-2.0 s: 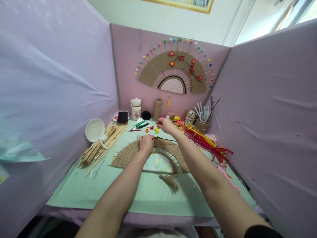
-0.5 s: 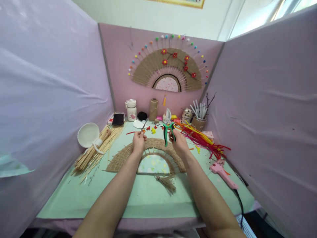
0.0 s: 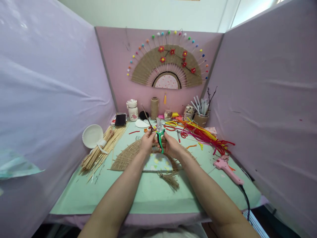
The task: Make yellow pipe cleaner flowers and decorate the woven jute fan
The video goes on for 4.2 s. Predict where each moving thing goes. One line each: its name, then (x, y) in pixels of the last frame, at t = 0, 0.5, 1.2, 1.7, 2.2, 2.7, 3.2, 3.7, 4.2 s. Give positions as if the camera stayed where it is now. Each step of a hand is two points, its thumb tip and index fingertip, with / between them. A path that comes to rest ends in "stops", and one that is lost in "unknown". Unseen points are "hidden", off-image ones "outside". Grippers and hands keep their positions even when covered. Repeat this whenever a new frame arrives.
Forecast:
green-handled pruning shears: (160, 135) (163, 132) (160, 130) (164, 135) (169, 134) (173, 141) (175, 144) stops
dark brown twig: (148, 119) (144, 122) (148, 120) (154, 123) (155, 117) (153, 125) (159, 130) (160, 132) (161, 131)
left hand: (156, 131)/(156, 128) (154, 130)/(154, 131) (158, 133)/(156, 133) (161, 136)/(161, 135) (152, 131)/(154, 131) (148, 130)/(150, 128) (151, 132)/(152, 130) (152, 132)/(154, 130) (152, 129)/(150, 129)
right hand: (164, 132)/(162, 137) (160, 138)/(161, 138) (165, 135)/(171, 130) (164, 144)/(157, 140) (169, 143)/(162, 140) (170, 149)/(168, 133) (174, 152)/(168, 143) (173, 149)/(169, 145) (174, 148)/(171, 144)

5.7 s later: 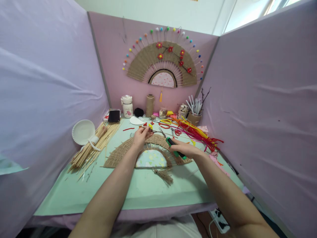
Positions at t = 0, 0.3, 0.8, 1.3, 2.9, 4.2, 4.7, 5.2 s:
green-handled pruning shears: (171, 143) (171, 143) (172, 142) (172, 143) (175, 135) stops
dark brown twig: (156, 132) (156, 132) (157, 132) (156, 133) (158, 139) stops
left hand: (149, 126)/(150, 128) (150, 127)/(151, 128) (146, 126)/(149, 126) (149, 128)/(151, 130) (157, 134)/(156, 138) (155, 138)/(157, 136) (150, 137)/(153, 134) (149, 136)/(152, 134)
right hand: (170, 149)/(167, 145) (170, 149)/(166, 146) (172, 148)/(170, 145) (172, 149)/(170, 145) (173, 138)/(180, 132) stops

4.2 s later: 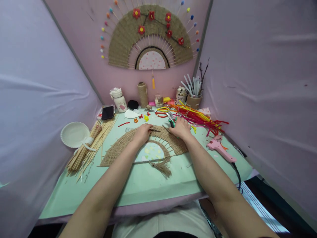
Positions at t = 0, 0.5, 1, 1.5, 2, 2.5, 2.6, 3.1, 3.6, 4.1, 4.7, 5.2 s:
green-handled pruning shears: (172, 121) (172, 122) (172, 123) (173, 122) (172, 122) (177, 118) (178, 117) stops
short brown twig piece: (166, 129) (166, 129) (166, 129) (166, 129) (166, 129) (166, 129) (166, 129) (177, 132) (176, 133) (168, 133) (168, 132) (171, 131)
left hand: (151, 130)/(153, 127) (145, 129)/(149, 126) (144, 129)/(147, 126) (152, 130)/(153, 130) (153, 129)/(153, 131) (157, 128)/(160, 126) (163, 129)/(165, 128) (175, 135)/(174, 135) (172, 134)/(172, 135) (179, 142)/(173, 138) (177, 141)/(171, 135) (165, 132)/(168, 132)
right hand: (169, 126)/(177, 119) (168, 127)/(176, 119) (169, 128)/(176, 120) (169, 127)/(176, 120) (170, 126)/(177, 118) (173, 124)/(181, 117) (175, 123)/(182, 115) stops

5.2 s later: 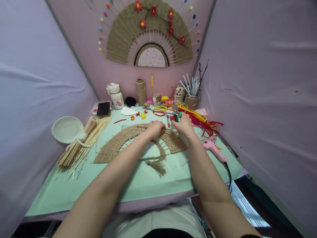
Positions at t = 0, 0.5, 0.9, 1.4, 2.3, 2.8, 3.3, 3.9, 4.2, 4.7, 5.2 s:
green-handled pruning shears: (177, 114) (177, 114) (176, 115) (176, 116) (166, 112) (157, 114) (161, 116) stops
short brown twig piece: (167, 130) (169, 131) (167, 131) (166, 132) (164, 131) (164, 131) (164, 131) (164, 131) (164, 131) (166, 132) (165, 120)
pink hot glue gun: (213, 149) (213, 149) (213, 149) (213, 149) (213, 149) (213, 149) (213, 149) (211, 145) (216, 151) (194, 137) (195, 133)
left hand: (162, 131)/(165, 131) (164, 131)/(166, 132) (163, 130)/(165, 131) (165, 134)/(165, 135) (172, 142)/(168, 134) (172, 142)/(167, 134) (170, 142)/(168, 132) (165, 135)/(165, 127) (155, 127)/(157, 126) (162, 128)/(164, 131) (165, 121)/(164, 122)
right hand: (172, 120)/(179, 114) (173, 120)/(179, 114) (172, 121)/(179, 115) (172, 121)/(179, 115) (165, 118)/(170, 110) (156, 118)/(158, 109) (191, 129)/(192, 125) (210, 149)/(216, 147) (217, 155)/(217, 154) (195, 142)/(193, 146) (197, 137)/(192, 142)

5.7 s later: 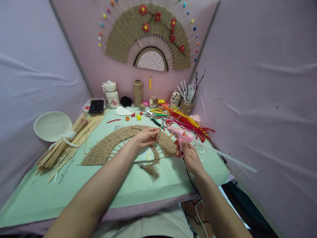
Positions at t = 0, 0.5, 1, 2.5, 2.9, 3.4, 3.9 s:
short brown twig piece: (160, 130) (160, 130) (157, 129) (162, 133) (161, 135) stops
pink hot glue gun: (182, 137) (180, 137) (177, 139) hidden (195, 142) (199, 141) (200, 141)
left hand: (161, 131)/(160, 130) (161, 133)/(161, 131) (158, 130)/(158, 129) (158, 131)/(159, 132) (158, 132)/(158, 134) (155, 132)/(158, 132) (157, 136)/(160, 137)

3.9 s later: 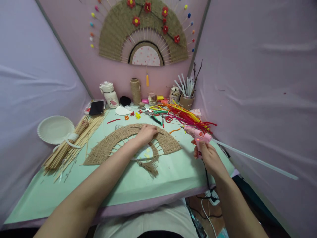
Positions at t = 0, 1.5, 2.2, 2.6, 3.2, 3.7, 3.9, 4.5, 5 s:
pink hot glue gun: (199, 136) (164, 130) (161, 130) (160, 130) (162, 129) (159, 130) (160, 130) (161, 127) (162, 126)
left hand: (155, 133)/(159, 134) (136, 127)/(138, 128) (135, 127)/(137, 128) (137, 127)/(139, 128) (138, 127)/(140, 128) stops
right hand: (200, 140)/(192, 143) (162, 131)/(162, 138) (159, 131)/(159, 138) (158, 130)/(158, 137) (160, 129)/(160, 136) (158, 130)/(158, 137) (158, 130)/(158, 137) (159, 129)/(159, 134) (161, 128)/(159, 133)

